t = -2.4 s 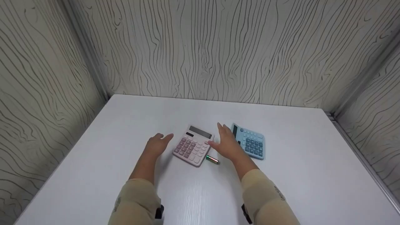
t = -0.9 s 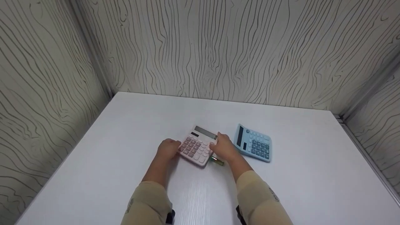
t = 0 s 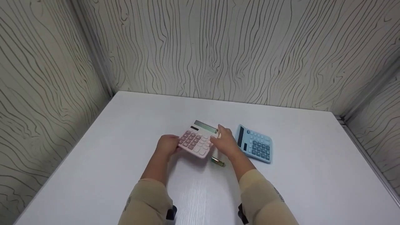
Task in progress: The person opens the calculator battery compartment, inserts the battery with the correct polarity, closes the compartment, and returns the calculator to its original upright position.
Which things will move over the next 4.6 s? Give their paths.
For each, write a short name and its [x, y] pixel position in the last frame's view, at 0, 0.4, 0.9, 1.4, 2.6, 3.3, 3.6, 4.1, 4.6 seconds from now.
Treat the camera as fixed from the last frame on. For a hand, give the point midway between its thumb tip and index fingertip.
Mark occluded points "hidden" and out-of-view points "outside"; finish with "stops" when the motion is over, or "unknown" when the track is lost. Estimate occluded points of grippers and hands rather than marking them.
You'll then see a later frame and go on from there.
pink calculator: [199, 139] [208, 132] [222, 134] [230, 141] [228, 147] [225, 141] [226, 143] [228, 143] [232, 143]
left hand: [185, 144] [193, 138] [208, 143] [216, 150] [226, 142] [229, 136] [232, 135] [228, 132] [228, 133]
right hand: [219, 136] [232, 127] [246, 128] [255, 135] [247, 136] [240, 136] [232, 141] [229, 144] [236, 142]

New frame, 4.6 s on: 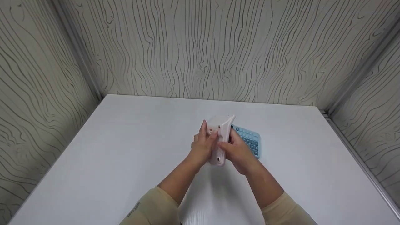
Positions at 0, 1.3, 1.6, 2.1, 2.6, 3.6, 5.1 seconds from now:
pink calculator: [219, 140] [222, 158] [222, 166] [218, 187] stops
pink battery cover: hidden [222, 148] [222, 156] [219, 175] [218, 179] [218, 176] [215, 174]
left hand: [216, 130] [213, 150] [212, 159] [209, 179] [208, 184] stops
right hand: [224, 138] [235, 152] [233, 161] [234, 182] [232, 186] [234, 183] [222, 185]

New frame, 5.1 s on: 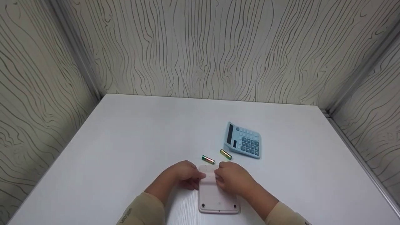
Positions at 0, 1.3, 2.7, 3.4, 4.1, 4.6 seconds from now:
pink battery cover: [215, 175] [225, 163] [242, 167] [244, 168] stops
right hand: [222, 186] [230, 171] [247, 176] [234, 162] [211, 163] [211, 166]

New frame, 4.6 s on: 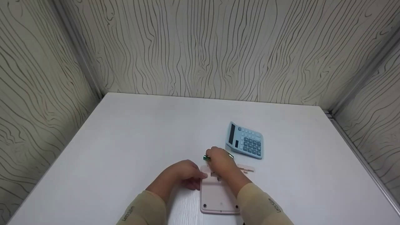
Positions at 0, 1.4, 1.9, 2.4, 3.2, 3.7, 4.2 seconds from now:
green and gold battery: [208, 158] [212, 153] [215, 160] [218, 165] [215, 173] stops
right hand: [213, 166] [215, 158] [219, 166] [220, 172] [217, 178] [218, 182] [218, 182]

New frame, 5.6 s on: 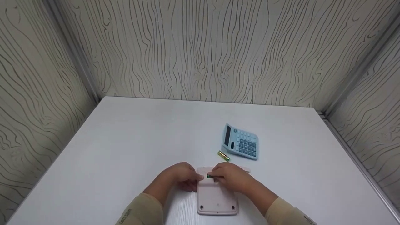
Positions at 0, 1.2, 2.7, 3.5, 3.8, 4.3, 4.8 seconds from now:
pink battery cover: [246, 169] [239, 168] [215, 172] [214, 174] stops
right hand: [216, 181] [244, 176] [223, 178] [219, 184] stops

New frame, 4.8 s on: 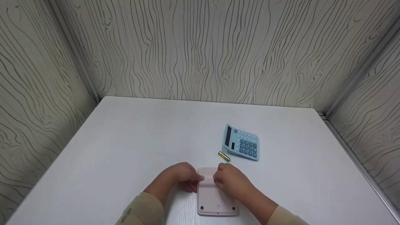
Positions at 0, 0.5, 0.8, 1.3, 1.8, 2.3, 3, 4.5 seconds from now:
pink calculator: [217, 191] [217, 191] [218, 191] [218, 191] [217, 191] [218, 189] [216, 172] [214, 162]
pink battery cover: [212, 176] [213, 177] [214, 177] [216, 178] [216, 178] [216, 176] [215, 161] hidden
right hand: [220, 188] [220, 187] [222, 186] [233, 177] [233, 179] [232, 178] [232, 163] [222, 153]

